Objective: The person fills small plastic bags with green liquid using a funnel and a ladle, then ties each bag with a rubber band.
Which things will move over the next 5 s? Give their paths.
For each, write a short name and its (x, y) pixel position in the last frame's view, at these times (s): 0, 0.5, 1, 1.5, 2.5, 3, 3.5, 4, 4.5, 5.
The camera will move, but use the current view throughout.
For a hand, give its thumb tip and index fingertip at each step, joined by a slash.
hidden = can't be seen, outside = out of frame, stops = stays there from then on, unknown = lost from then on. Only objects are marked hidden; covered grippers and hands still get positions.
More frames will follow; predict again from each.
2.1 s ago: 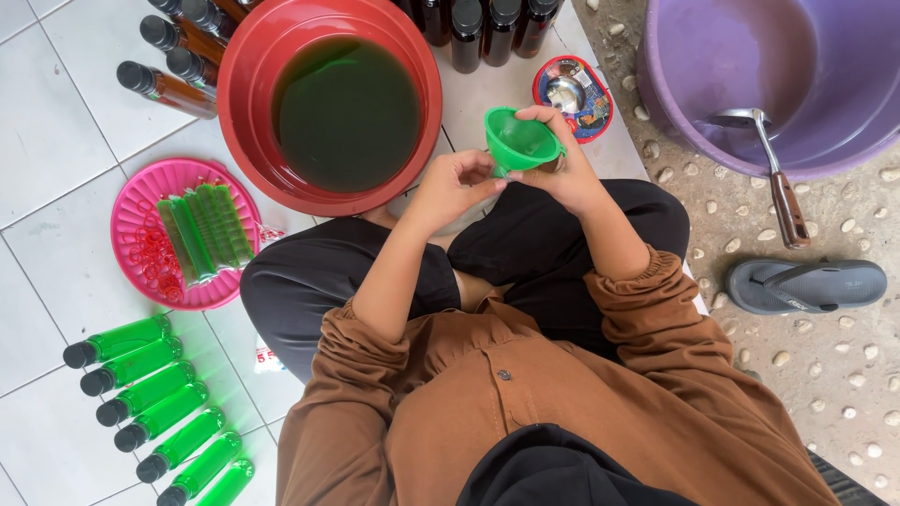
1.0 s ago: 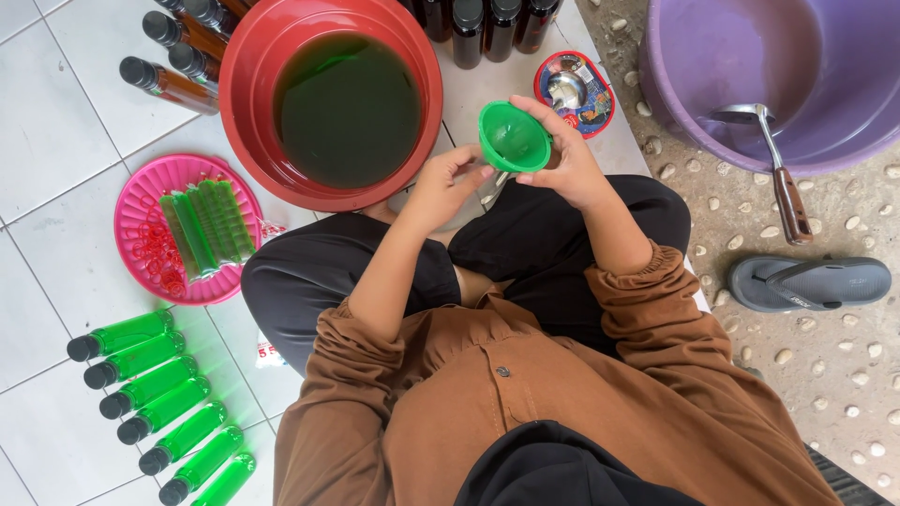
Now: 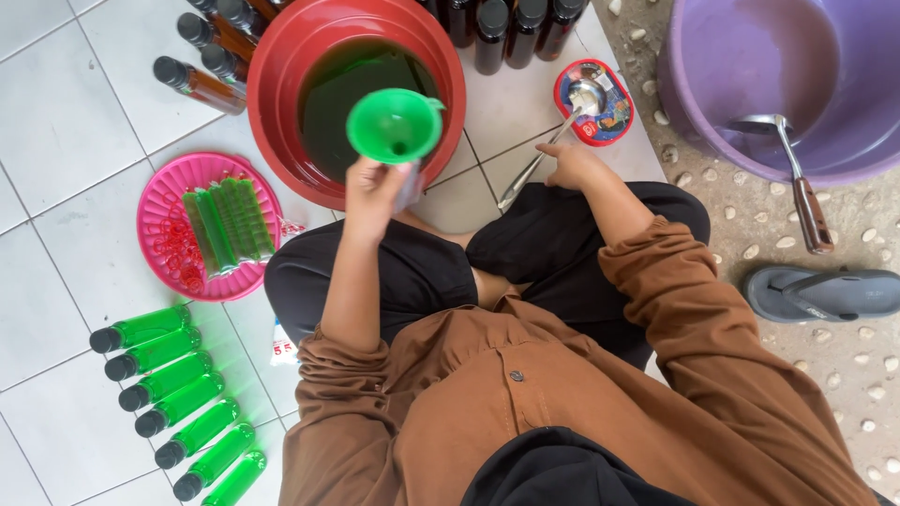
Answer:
green plastic funnel: (395, 126) (225, 142) (252, 123) (154, 115) (259, 120) (267, 121) (272, 127) (288, 118) (273, 136) (270, 131)
all-metal ladle: (550, 145) (560, 125) (412, 144) (410, 135) (431, 133) (442, 86) (343, 71) (319, 152) (325, 134) (429, 130)
narrow clear plastic bag: (409, 187) (286, 173) (293, 159) (300, 145) (332, 151) (324, 142) (324, 162) (324, 170) (303, 172) (307, 177)
left hand: (409, 166)/(409, 154) (277, 157)/(247, 140) (277, 134)/(246, 108) (221, 134)/(217, 118) (296, 145)/(287, 139) (294, 140)/(285, 138) (303, 142)/(292, 138) (305, 140)/(297, 149) (295, 142)/(285, 140) (296, 149)/(279, 145)
right hand: (546, 181)/(539, 145) (552, 132)/(562, 126) (397, 177)/(415, 160) (396, 152)/(412, 137) (439, 130)/(428, 139) (454, 69)/(444, 91) (344, 56)/(339, 91) (323, 163)/(335, 175) (343, 142)/(352, 165) (433, 129)/(428, 140)

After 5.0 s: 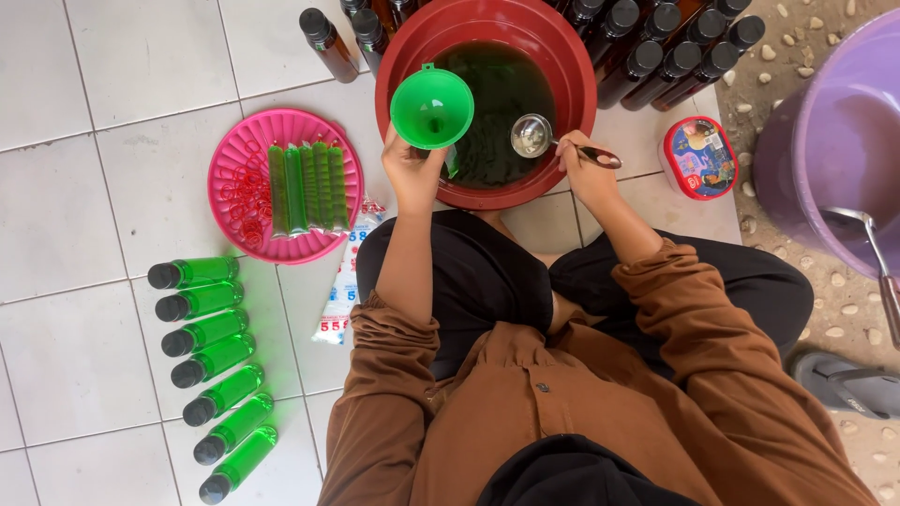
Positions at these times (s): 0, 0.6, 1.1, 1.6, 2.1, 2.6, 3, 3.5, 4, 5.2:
green plastic funnel: (432, 108) (429, 105) (441, 119) (453, 105) (442, 106) (435, 106) (436, 108) (439, 119) (445, 113) (428, 108)
all-metal ladle: (562, 143) (593, 120) (577, 76) (509, 155) (618, 82) (545, 159) (592, 128) (579, 89) (518, 145) (548, 160)
right hand: (567, 143)/(558, 153) (610, 109)/(595, 126) (582, 58)/(564, 91) (505, 167)/(513, 184) (634, 81)/(612, 101) (551, 154)/(542, 167) (605, 115)/(591, 132) (581, 74)/(561, 103) (525, 157)/(519, 166) (558, 152)/(548, 166)

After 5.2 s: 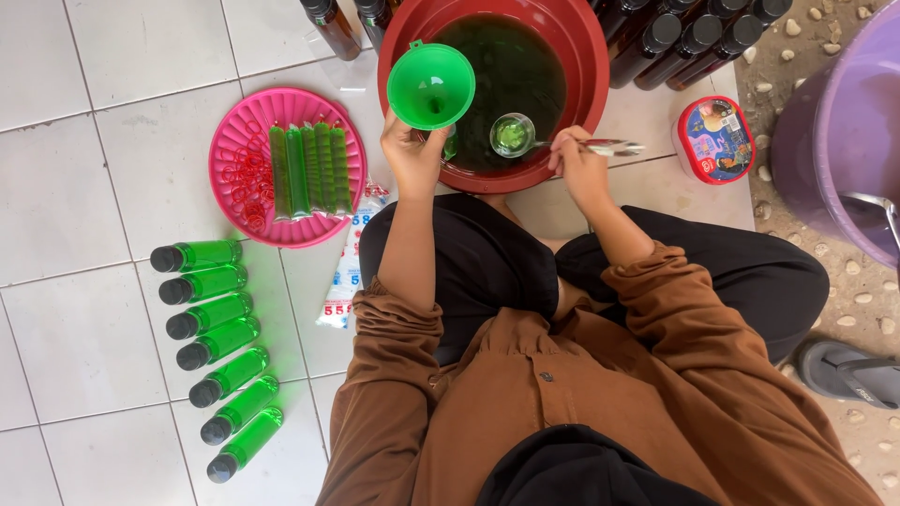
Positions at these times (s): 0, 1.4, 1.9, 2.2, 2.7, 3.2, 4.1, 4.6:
all-metal ladle: (554, 143) (514, 130) (574, 113) (555, 140) (611, 94) (582, 90) (518, 146) (568, 153)
right hand: (564, 135)/(553, 149) (533, 145)/(519, 152) (584, 113)/(571, 127) (557, 136)/(551, 150) (628, 83)/(610, 104) (586, 79)/(563, 111) (540, 184)/(517, 173) (570, 169)/(575, 175)

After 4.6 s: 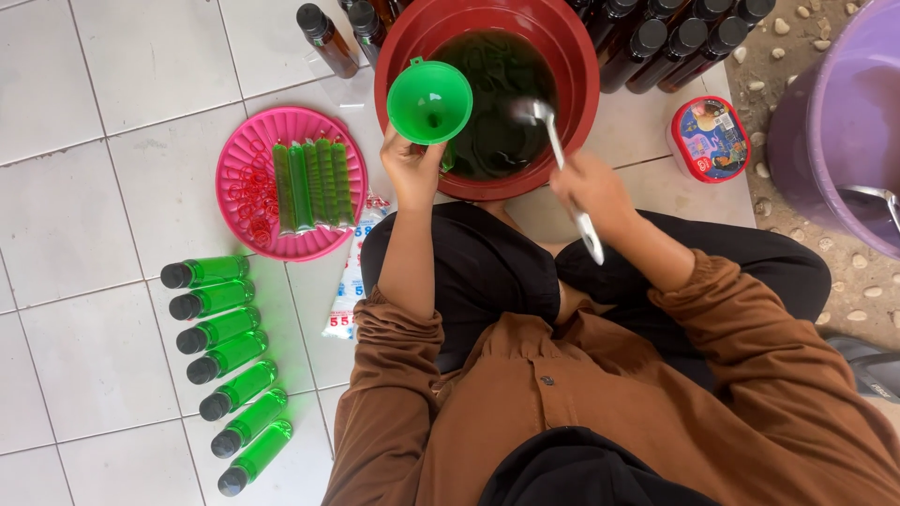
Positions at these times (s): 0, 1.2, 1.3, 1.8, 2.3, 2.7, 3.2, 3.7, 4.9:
green plastic funnel: (429, 103) (457, 67) (480, 48) (534, 50) (583, 6) (534, 123) (642, 114) (735, 174) (731, 164)
all-metal ladle: (560, 157) (675, 168) stops
narrow clear plastic bag: (447, 159) (507, 123) (528, 120) (531, 130) (511, 122) (489, 117) (526, 114) (635, 97) (601, 164)
left hand: (446, 129)/(436, 122) (491, 102)/(475, 85) (508, 94)/(496, 74) (541, 89)/(533, 81) (518, 94)/(521, 80) (491, 87)/(498, 79) (522, 84)/(531, 78) (634, 68)/(644, 61) (608, 128)/(612, 83)
right hand: (562, 173)/(567, 179) (650, 181)/(648, 181) (646, 191)/(646, 182) (542, 109)/outside (545, 56)/outside (553, 132)/(566, 127) (659, 121)/(663, 108) (759, 172)/(752, 162) (604, 144)/(610, 135)

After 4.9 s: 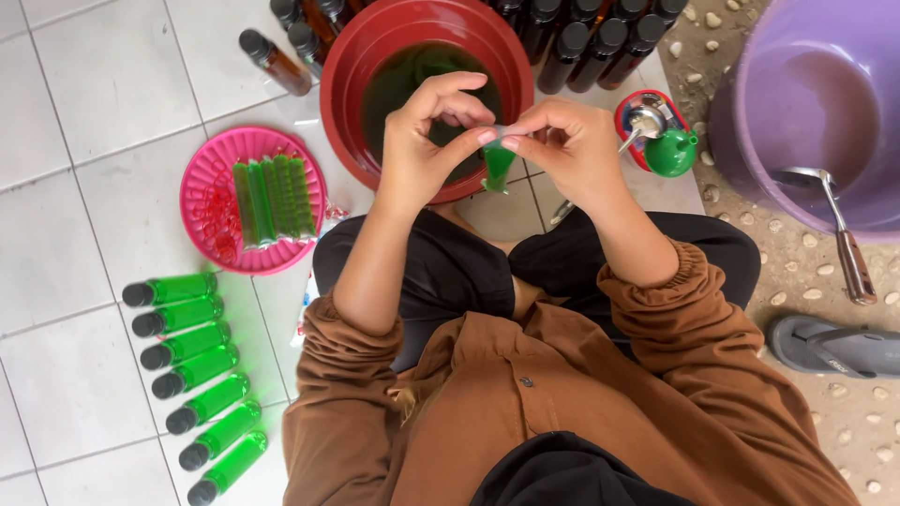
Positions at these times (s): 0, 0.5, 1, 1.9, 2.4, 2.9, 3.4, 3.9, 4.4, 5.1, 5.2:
narrow clear plastic bag: (498, 160) (476, 186) (471, 179) (473, 179) (458, 183) (319, 221) (181, 278) (186, 315) (190, 286) (146, 258) (172, 254)
left hand: (494, 126)/(487, 84) (469, 177)/(477, 161) (461, 168)/(474, 164) (463, 169)/(475, 166) (449, 176)/(449, 161) (330, 207)/(304, 171) (173, 273)/(169, 270) (175, 312)/(177, 314) (195, 292)/(189, 295) (148, 254)/(135, 243) (170, 243)/(159, 230)
right hand: (504, 141)/(507, 133) (481, 166)/(480, 159) (458, 149)/(453, 145) (460, 146)/(456, 142) (463, 170)/(462, 164) (305, 190)/(311, 192) (156, 257)/(147, 255) (255, 261)/(244, 257) (250, 257)/(249, 255) (244, 211)/(235, 202) (246, 192)/(235, 185)

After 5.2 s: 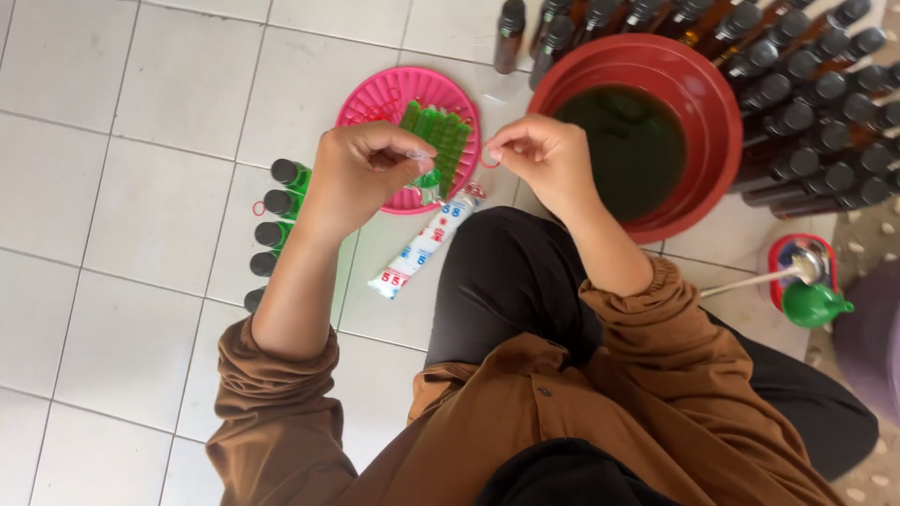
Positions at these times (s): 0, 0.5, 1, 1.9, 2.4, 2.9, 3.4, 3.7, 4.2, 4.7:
narrow clear plastic bag: (426, 177) (673, 242) (631, 248) (762, 211) (671, 187) (672, 172) (692, 194) (723, 202) (674, 206) (675, 227)
red rubber band: (489, 157) (684, 206) (681, 215) (739, 182) (775, 162) (782, 153) (752, 163) (743, 168) (720, 168) (716, 197)
left hand: (428, 166)/(433, 152) (678, 221)/(674, 214) (661, 214)/(649, 210) (765, 215)/(755, 222) (730, 192)/(726, 195) (775, 156)/(778, 158) (752, 167)/(755, 168) (747, 182)/(749, 186) (730, 181)/(719, 182) (725, 205)/(725, 205)
right hand: (489, 152)/(489, 142) (674, 197)/(700, 191) (739, 201)/(740, 219) (665, 232)/(668, 236) (798, 153)/(821, 146) (787, 156)/(820, 150) (747, 162)/(762, 158) (738, 165)/(749, 156) (743, 175)/(758, 178) (701, 189)/(707, 155)

